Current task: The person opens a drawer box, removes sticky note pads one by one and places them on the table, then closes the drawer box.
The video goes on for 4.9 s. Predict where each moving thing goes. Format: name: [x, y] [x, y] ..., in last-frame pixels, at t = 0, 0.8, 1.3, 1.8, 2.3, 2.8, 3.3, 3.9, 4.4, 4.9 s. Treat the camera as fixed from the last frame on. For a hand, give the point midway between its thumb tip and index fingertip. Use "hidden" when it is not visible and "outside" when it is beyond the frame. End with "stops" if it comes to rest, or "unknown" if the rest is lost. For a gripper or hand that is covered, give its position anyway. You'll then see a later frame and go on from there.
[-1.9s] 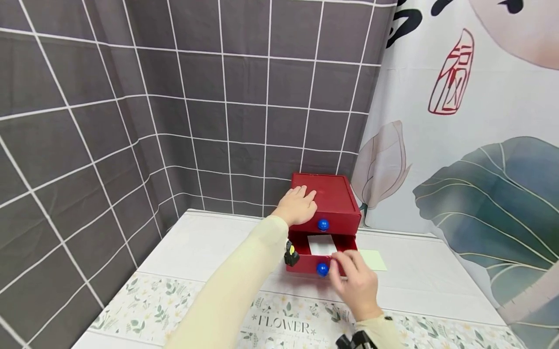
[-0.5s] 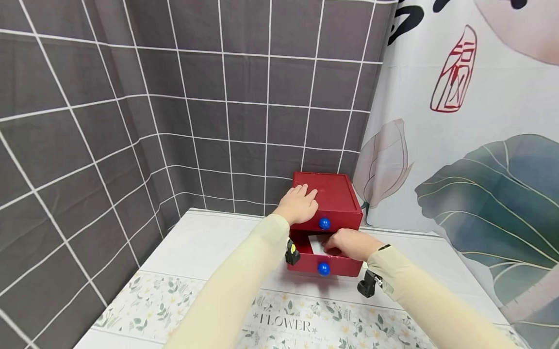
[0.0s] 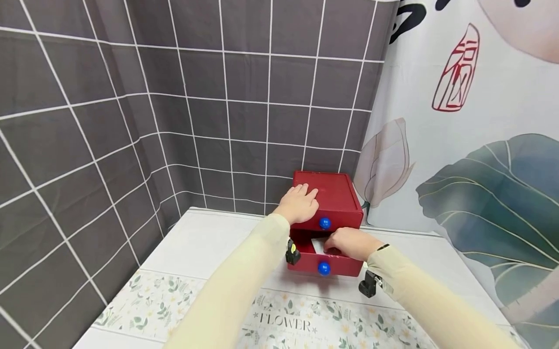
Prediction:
neon green sticky note pad: [320, 246] [324, 246] [325, 241] [341, 237] [367, 232] [390, 234] [385, 246] [377, 255] stops
right hand: [333, 257] [333, 253] [338, 243] [357, 238] [381, 235] [402, 238] [397, 251] [393, 260] stops

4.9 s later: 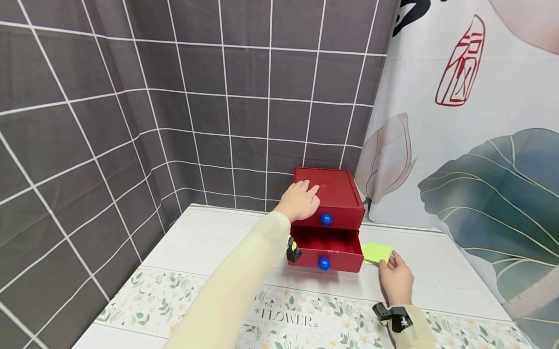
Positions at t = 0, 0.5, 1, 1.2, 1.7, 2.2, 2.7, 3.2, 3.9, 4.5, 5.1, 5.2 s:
red drawer with blue knob: [325, 257] [325, 257] [325, 257] [325, 257] [325, 257] [325, 257] [324, 257] [324, 253] [324, 242] [324, 237] stops
right hand: [395, 258] [390, 261] [388, 262] [390, 252] [377, 238] [333, 261] [322, 267] [325, 263] [325, 255] stops

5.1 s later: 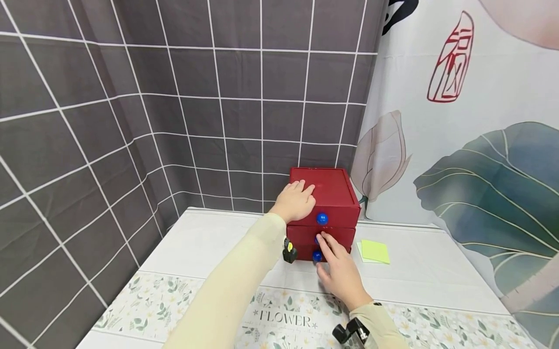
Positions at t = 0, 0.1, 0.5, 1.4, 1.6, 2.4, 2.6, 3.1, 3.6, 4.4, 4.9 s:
red drawer with blue knob: [318, 253] [318, 253] [318, 253] [318, 253] [319, 254] [318, 253] [318, 254] [318, 258] [318, 261] [319, 266] [319, 267]
right hand: [322, 251] [321, 250] [321, 251] [323, 258] [321, 260] [316, 258] [316, 258] [317, 263] [319, 263] [320, 268] [320, 270]

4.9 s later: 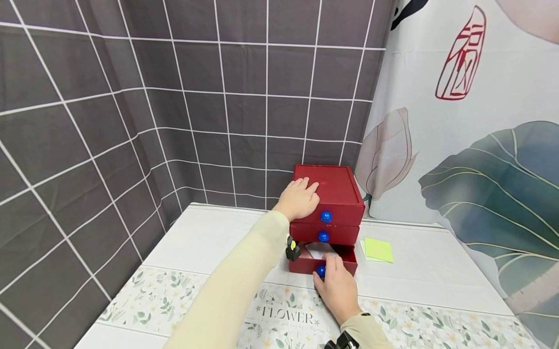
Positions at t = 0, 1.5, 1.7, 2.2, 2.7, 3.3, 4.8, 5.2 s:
right hand: [323, 268] [323, 272] [323, 274] [323, 274] [324, 261] [316, 258] [313, 262] [318, 264]

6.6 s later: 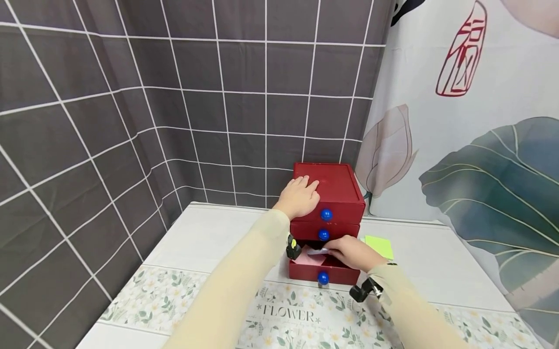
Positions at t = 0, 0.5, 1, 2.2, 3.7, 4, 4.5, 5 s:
pale blue sticky note pad: [319, 251] [332, 251] [361, 240] [382, 246] stops
right hand: [329, 256] [344, 248] [376, 239] [400, 249] [405, 241] [396, 231] [326, 256] [321, 263]

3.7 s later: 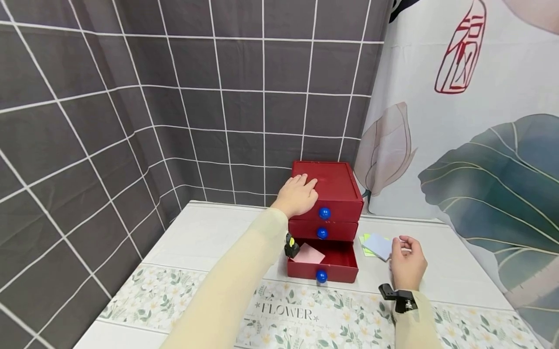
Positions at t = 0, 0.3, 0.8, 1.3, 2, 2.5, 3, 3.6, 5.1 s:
pink sticky note pad: [308, 255] [308, 255] [308, 255] [306, 254] [302, 256] [306, 255] [310, 252] [320, 248] [388, 230]
right hand: [404, 240] [395, 229] [324, 254] [319, 261] [313, 262] [319, 261] [317, 258] [332, 249] [407, 236]

